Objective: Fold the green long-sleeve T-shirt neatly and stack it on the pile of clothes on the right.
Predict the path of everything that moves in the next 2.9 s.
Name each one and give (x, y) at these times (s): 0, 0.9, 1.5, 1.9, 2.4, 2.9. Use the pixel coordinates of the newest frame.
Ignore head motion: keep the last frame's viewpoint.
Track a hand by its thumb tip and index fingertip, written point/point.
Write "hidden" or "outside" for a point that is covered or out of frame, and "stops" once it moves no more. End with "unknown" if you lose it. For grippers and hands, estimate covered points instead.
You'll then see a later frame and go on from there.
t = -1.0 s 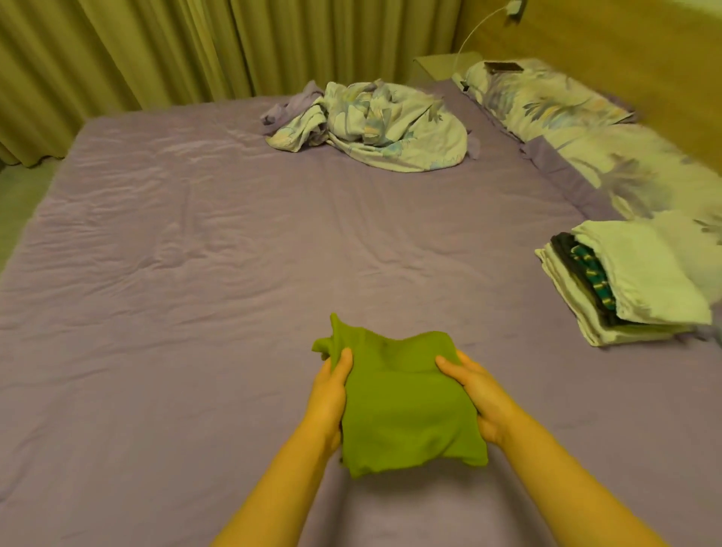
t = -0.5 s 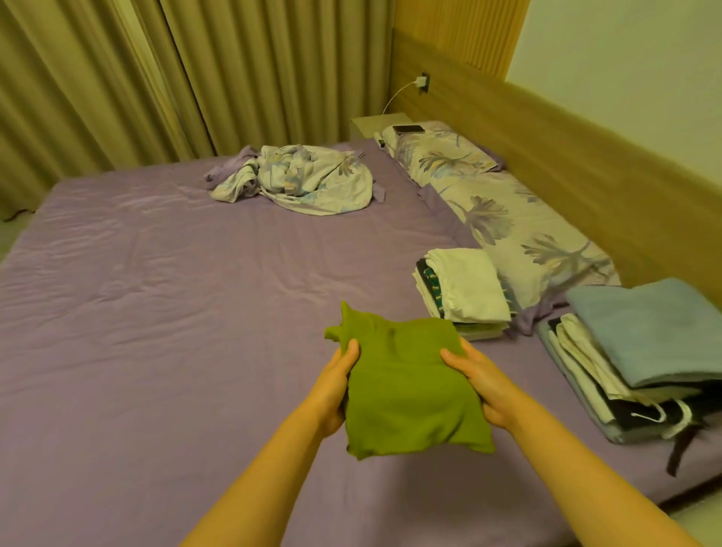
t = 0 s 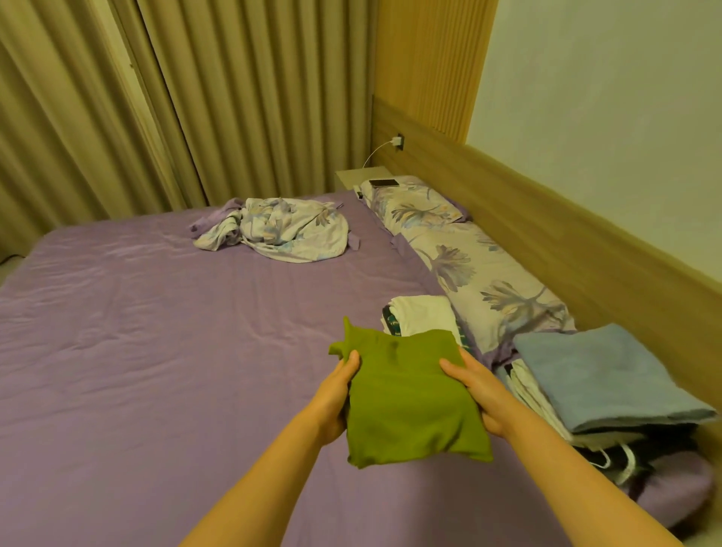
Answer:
green long-sleeve T-shirt: (411, 395) (442, 281) (429, 327) (426, 336) (431, 332) (464, 387)
stack of folded clothes with white garment: (423, 317) (423, 317) (423, 317) (448, 366) (454, 365) (500, 437)
left hand: (358, 351)/(367, 348) (411, 257)/(414, 259) (419, 318)/(386, 327) (409, 321)/(399, 331) (411, 323)/(420, 336) (441, 377)/(453, 391)
right hand: (436, 360)/(431, 341) (460, 269)/(458, 263) (445, 323)/(458, 323) (443, 327)/(447, 331) (448, 321)/(442, 333) (487, 373)/(479, 385)

